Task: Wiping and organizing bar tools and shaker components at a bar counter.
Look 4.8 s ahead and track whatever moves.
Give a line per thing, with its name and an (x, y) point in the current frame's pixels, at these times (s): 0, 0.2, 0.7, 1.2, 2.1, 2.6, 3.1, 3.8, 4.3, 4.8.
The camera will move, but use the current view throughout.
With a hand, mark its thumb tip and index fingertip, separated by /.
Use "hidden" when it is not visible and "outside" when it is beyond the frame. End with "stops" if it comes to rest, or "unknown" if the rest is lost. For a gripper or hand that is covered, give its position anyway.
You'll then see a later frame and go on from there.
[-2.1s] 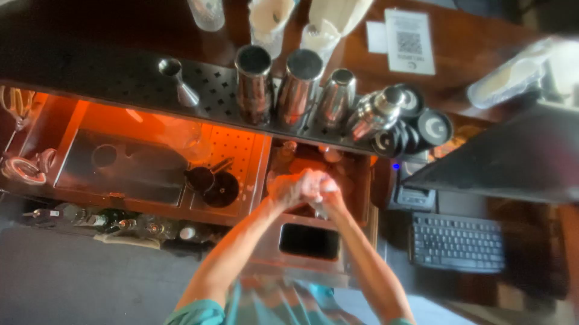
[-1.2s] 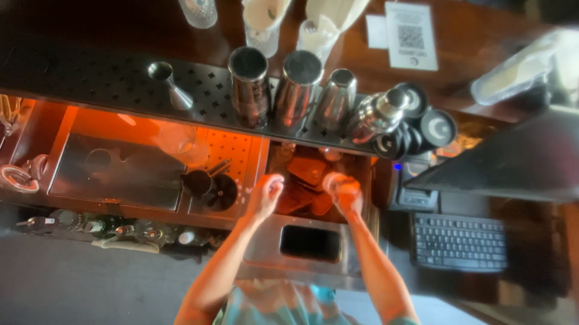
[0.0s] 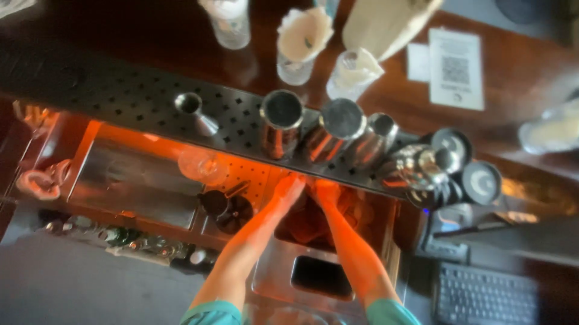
clear drinking glass: (203, 166) (203, 166) (203, 166) (198, 163) (348, 225) (320, 209) (327, 229) (318, 212) (335, 212) (336, 192)
soapy red sponge: hidden hidden hidden (348, 234) (340, 222) (337, 216) (336, 245) (336, 230) (343, 221) hidden
left hand: (301, 180)/(301, 177) (300, 183)/(299, 182) (271, 194)/(271, 184) (218, 168)/(219, 172) (325, 200)/(341, 201) (294, 195)/(311, 193) (318, 206)/(322, 201) (304, 194)/(307, 185) (304, 212)/(303, 199) (294, 218)/(295, 210)
right hand: (309, 178)/(319, 177) (309, 175)/(313, 176) (318, 178)/(317, 176) (340, 234)/(339, 227) (365, 215)/(346, 207) (327, 214)/(327, 208) (331, 211)/(304, 212) (340, 223)/(329, 219) (350, 210)/(341, 211) (324, 194)/(327, 184)

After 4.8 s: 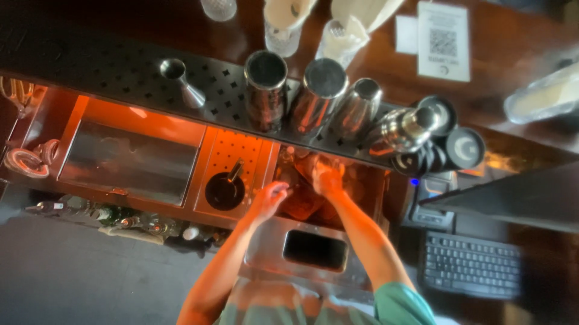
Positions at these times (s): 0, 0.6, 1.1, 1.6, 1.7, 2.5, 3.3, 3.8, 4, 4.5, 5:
small metal mesh strainer: (225, 188) (225, 188) (236, 181) (237, 188) (271, 189) (308, 191) (304, 201) (345, 186) (335, 184) (335, 184) hidden
translucent plastic measuring jug: (140, 113) (140, 113) (140, 113) (140, 113) (140, 113) (140, 113) (140, 113) (140, 113) (140, 113) (156, 136) (218, 180)
soapy red sponge: hidden hidden (326, 189) (336, 202) (318, 194) (324, 191) (339, 200) (357, 203) (360, 207) (350, 215) (339, 196)
left hand: (285, 191)/(287, 184) (277, 192)/(279, 185) (242, 178)/(237, 174) (231, 175)/(230, 169) (256, 174)/(248, 168) (305, 180)/(313, 177) (300, 183)/(311, 185) (295, 181)/(296, 176) (237, 162)/(229, 153) (152, 122)/(136, 118) (222, 189)/(219, 186)
right hand: (316, 171)/(319, 162) (316, 158)/(316, 147) (319, 184)/(319, 176) (327, 196)/(333, 190) (309, 189)/(315, 182) (315, 192)/(314, 185) (330, 200)/(328, 193) (351, 192)/(348, 198) (356, 191)/(353, 196) (346, 201)/(341, 200) (332, 201)/(340, 189)

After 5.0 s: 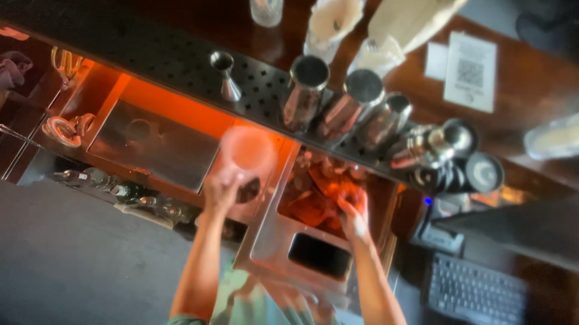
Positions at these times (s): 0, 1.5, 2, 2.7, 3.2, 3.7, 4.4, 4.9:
translucent plastic measuring jug: (248, 155) (321, 207) (344, 221) (342, 220) (327, 210) (323, 199) (341, 209) (342, 196)
soapy red sponge: (349, 199) (354, 229) (354, 228) (355, 228) (330, 218) (336, 215) (361, 225) (358, 210)
left hand: (241, 174)/(238, 172) (308, 185)/(316, 178) (328, 187)/(335, 190) (317, 198)/(318, 178) (309, 185)/(315, 182) (306, 181)/(310, 179) (301, 217)/(306, 187) (289, 203)/(289, 187)
right hand: (342, 203)/(351, 193) (356, 222)/(336, 209) (369, 238)/(353, 219) (377, 212)/(341, 199) (338, 220)/(320, 203) (328, 221)/(327, 205) (352, 216)/(353, 208) (360, 199)/(358, 198)

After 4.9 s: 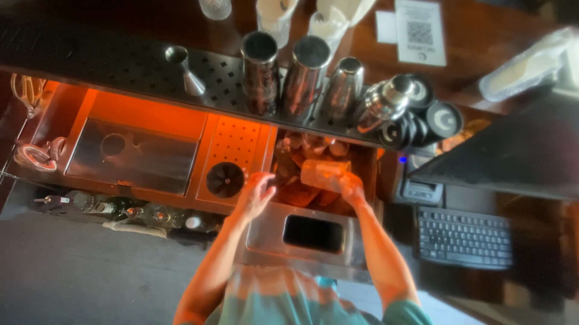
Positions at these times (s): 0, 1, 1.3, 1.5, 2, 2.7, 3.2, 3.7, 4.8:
steel double jigger: (185, 71) (185, 71) (185, 71) (185, 71) (192, 78) (308, 181) (288, 164) (277, 166) (298, 180)
translucent plastic measuring jug: (326, 174) (335, 160) stops
soapy red sponge: (344, 185) (364, 191) (363, 189) (352, 186) (340, 183) (320, 173) (314, 174) (303, 174) (329, 182)
left hand: (275, 188)/(272, 174) (194, 90)/(174, 79) (190, 79)/(186, 75) (180, 88)/(171, 77) (195, 76)/(196, 76) (323, 171)/(319, 176) (282, 147)/(287, 147) (268, 149)/(297, 151) (294, 189)/(293, 194)
right hand: (344, 175)/(342, 173) (354, 183)/(357, 184) (354, 183)/(359, 177) (343, 185)/(349, 175) (333, 179)/(331, 172) (318, 160)/(311, 162) (311, 170)/(305, 164) (294, 180)/(304, 156) (329, 190)/(321, 188)

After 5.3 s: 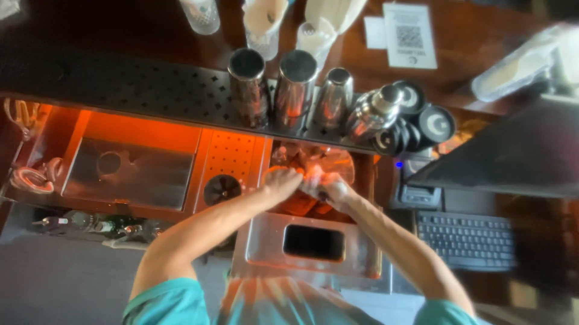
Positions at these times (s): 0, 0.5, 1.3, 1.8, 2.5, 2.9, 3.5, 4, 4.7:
steel double jigger: (300, 181) (294, 192) (299, 186) (277, 160) (285, 171) (283, 175) (307, 195) (310, 198) (310, 202)
soapy red sponge: (317, 183) (313, 196) (312, 191) (325, 170) (310, 182) (305, 185) (324, 196) (330, 194) (324, 204)
left hand: (288, 181)/(291, 178) (296, 211)/(291, 208) (296, 191)/(298, 189) (294, 163)/(288, 159) (260, 155)/(274, 158) (268, 158)/(281, 161) (291, 200)/(299, 209) (307, 209)/(305, 205) (298, 205)/(295, 205)
right hand: (319, 181)/(319, 184) (308, 204)/(300, 202) (328, 187)/(307, 191) (335, 169)/(330, 168) (300, 178)/(303, 176) (293, 194)/(297, 190) (330, 208)/(313, 198) (330, 188)/(321, 185) (323, 197)/(310, 195)

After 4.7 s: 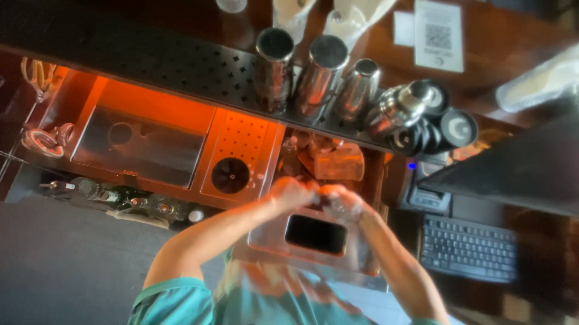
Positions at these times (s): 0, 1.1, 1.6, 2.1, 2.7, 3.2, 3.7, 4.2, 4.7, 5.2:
steel double jigger: (317, 196) (291, 183) (293, 177) stops
metal tongs: hidden hidden hidden hidden hidden hidden (86, 197) (2, 193) (178, 221) (295, 195)
soapy red sponge: (333, 200) (358, 208) (342, 224) (236, 258) (56, 267) (52, 200) (94, 228) (112, 243) (193, 254) (314, 196)
left hand: (305, 197)/(302, 197) (298, 197)/(299, 190) (248, 264)/(249, 256) outside/(131, 318) (35, 278)/(36, 267) (73, 200)/(65, 193) (92, 195)/(88, 200) outside (145, 223)/(156, 220) (279, 208)/(280, 198)
right hand: (332, 193)/(319, 189) (357, 208)/(354, 198) (341, 223)/(338, 217) (237, 259)/(234, 251) (57, 269)/(62, 262) (42, 203)/(64, 195) (83, 235)/(111, 218) (104, 255)/(128, 232) (200, 263)/(209, 232) (312, 189)/(317, 187)

